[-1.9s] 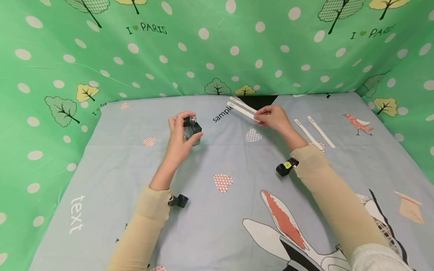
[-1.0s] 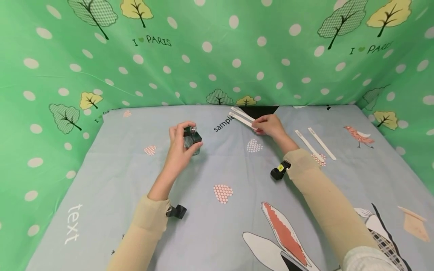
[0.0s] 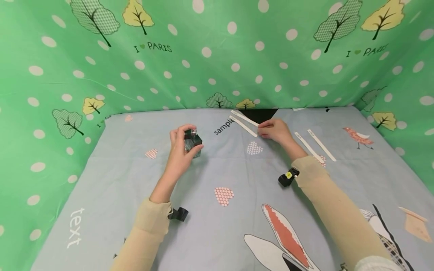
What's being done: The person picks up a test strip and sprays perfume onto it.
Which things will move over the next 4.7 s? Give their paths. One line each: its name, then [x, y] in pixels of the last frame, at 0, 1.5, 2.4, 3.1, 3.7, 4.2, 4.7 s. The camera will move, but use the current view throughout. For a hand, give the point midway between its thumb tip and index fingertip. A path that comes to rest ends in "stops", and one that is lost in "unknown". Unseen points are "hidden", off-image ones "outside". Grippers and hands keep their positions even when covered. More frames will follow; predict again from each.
right hand: [257, 128] [314, 133] [334, 151] [334, 156] stops

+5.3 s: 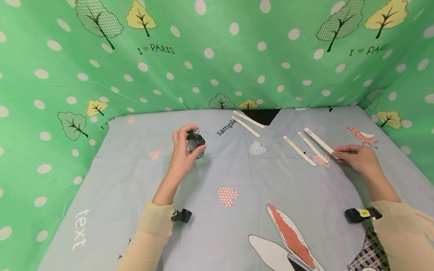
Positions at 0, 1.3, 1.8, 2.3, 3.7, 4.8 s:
dark glass perfume bottle: [196, 143] [201, 144] [203, 144] [205, 145] [202, 146] [190, 143]
white paper test strip: [320, 142] [287, 130] [269, 130] [262, 128] [247, 132] [245, 128]
left hand: [198, 136] [204, 138] [206, 137] [208, 139] [204, 140] [192, 136]
right hand: [332, 152] [302, 138] [284, 136] [277, 135] [264, 138] [260, 134]

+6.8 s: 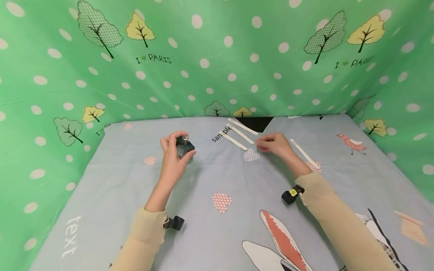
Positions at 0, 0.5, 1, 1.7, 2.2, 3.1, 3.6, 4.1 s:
dark glass perfume bottle: [185, 148] [188, 148] [191, 146] [191, 147] [190, 146] [188, 147] [192, 147] [195, 148]
white paper test strip: [304, 154] [304, 154] [304, 154] [304, 154] [304, 154] [299, 150] [286, 143] [268, 136]
left hand: [188, 142] [190, 142] [194, 140] [194, 140] [193, 140] [191, 140] [194, 140] [198, 141]
right hand: [256, 142] [286, 140] [310, 141] [318, 149] [314, 156] [311, 161] [298, 151] [281, 144]

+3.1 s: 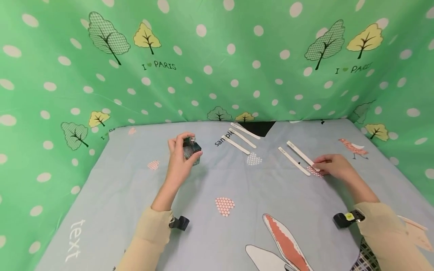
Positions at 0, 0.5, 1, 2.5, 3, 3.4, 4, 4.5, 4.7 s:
dark glass perfume bottle: [192, 150] [196, 150] [199, 151] [206, 149] [205, 148] [201, 146] stops
white paper test strip: [301, 154] [288, 146] [270, 140] [240, 137] [238, 138] [239, 138] [236, 139] [232, 144] [230, 145]
left hand: [195, 143] [198, 143] [202, 144] [210, 142] [209, 141] [204, 139] stops
right hand: [313, 165] [300, 155] [283, 148] [254, 145] [252, 146] [252, 146] [249, 147] [242, 150] [240, 151]

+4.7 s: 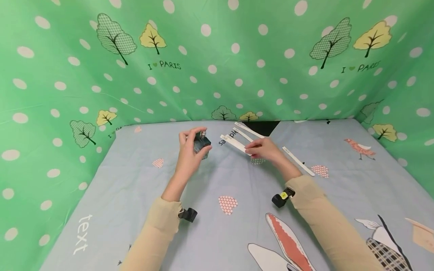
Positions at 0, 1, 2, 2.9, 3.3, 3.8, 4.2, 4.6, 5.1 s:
dark glass perfume bottle: [202, 145] [199, 146] [203, 147] [202, 148] [200, 147] [200, 147] [203, 149] [205, 151] [209, 152]
white paper test strip: [298, 161] [298, 161] [298, 161] [299, 161] [296, 159] [288, 150] [274, 143] [256, 141] [240, 142]
left hand: [206, 137] [203, 139] [206, 139] [205, 140] [204, 140] [204, 140] [206, 141] [208, 143] [213, 145]
right hand: [244, 150] [246, 154] [302, 156] [311, 175] [311, 173] [302, 162] [289, 155] [272, 150] [258, 149]

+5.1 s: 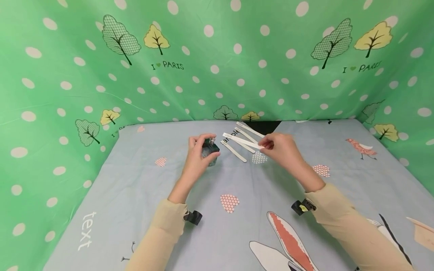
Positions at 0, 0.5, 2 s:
dark glass perfume bottle: [211, 151] [206, 150] [199, 153]
white paper test strip: [242, 141] [240, 140] [226, 156]
left hand: [215, 144] [210, 143] [199, 152]
right hand: [260, 148] [257, 147] [235, 166]

